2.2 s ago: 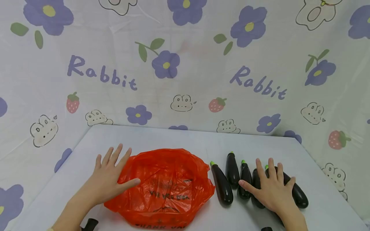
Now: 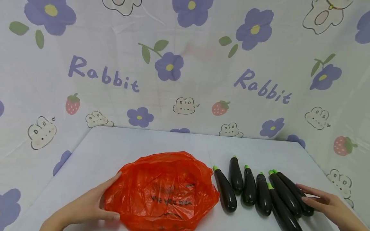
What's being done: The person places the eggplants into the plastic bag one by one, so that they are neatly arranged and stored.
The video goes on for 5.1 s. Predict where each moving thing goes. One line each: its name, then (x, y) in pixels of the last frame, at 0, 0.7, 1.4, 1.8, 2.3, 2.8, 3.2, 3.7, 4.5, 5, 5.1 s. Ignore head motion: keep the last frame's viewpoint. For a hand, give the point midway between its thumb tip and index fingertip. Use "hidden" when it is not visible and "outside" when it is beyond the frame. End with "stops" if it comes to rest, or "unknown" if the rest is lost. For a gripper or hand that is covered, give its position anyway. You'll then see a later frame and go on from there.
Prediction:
dark purple eggplant with green stem: (295, 192) (294, 193) (298, 193) (300, 191) (303, 185) (304, 179) (296, 177) (290, 176) (275, 176) (255, 178) (254, 178)
right hand: (291, 183) (290, 186) (294, 185) (295, 184) (300, 180) (299, 175) (294, 174) (288, 173) (273, 172) (256, 173) (255, 173)

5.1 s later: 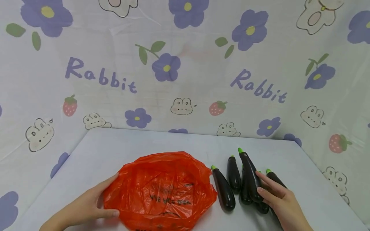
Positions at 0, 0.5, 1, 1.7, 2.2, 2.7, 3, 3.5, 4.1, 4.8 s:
dark purple eggplant with green stem: (251, 176) (238, 173) (208, 173) (175, 189) (152, 192) (138, 190) (133, 192) (131, 196) stops
right hand: (253, 171) (242, 168) (216, 169) (185, 182) (163, 183) (147, 182) (143, 185) (141, 188) stops

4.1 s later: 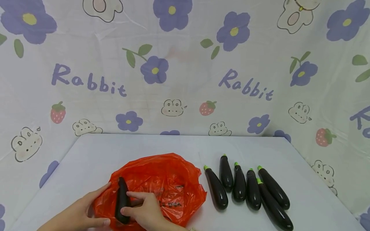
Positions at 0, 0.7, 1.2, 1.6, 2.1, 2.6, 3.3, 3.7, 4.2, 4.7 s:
right hand: (132, 192) (132, 193) (134, 192) (143, 190) (163, 181) (214, 165) (281, 165) (285, 171) (275, 174) (274, 176)

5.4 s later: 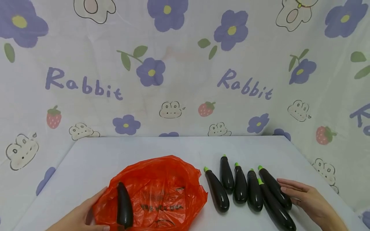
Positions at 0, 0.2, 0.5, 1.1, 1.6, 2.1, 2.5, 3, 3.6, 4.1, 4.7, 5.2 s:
dark purple eggplant with green stem: (276, 188) (276, 188) (275, 188) (276, 188) (277, 188) (278, 187) (281, 185) (282, 185) (282, 182) (282, 182) (282, 177) (270, 172)
right hand: (272, 176) (270, 178) (269, 180) (269, 180) (270, 179) (272, 179) (275, 177) (276, 176) (276, 173) (276, 173) (278, 168) (265, 163)

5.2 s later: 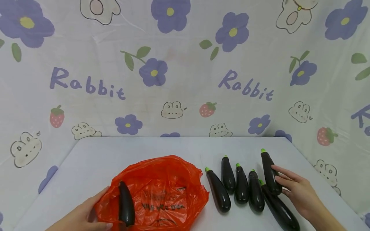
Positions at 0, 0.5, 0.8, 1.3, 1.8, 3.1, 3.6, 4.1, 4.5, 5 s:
dark purple eggplant with green stem: (271, 173) (262, 172) (255, 176) (249, 177) (235, 178) (216, 178) (211, 177) (201, 179) (190, 182) (176, 190)
right hand: (266, 164) (259, 163) (254, 168) (247, 166) (235, 168) (219, 168) (215, 166) (205, 167) (195, 170) (182, 178)

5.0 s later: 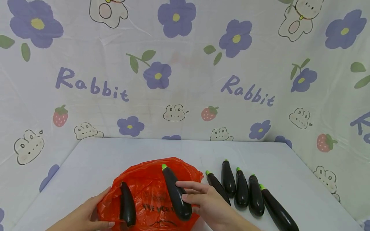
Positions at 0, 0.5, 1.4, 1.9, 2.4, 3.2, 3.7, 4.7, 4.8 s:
dark purple eggplant with green stem: (177, 192) (154, 202) (141, 204) stops
right hand: (183, 181) (162, 189) (149, 193) (148, 197) (149, 198) (158, 193) (188, 183) (262, 173) (266, 174)

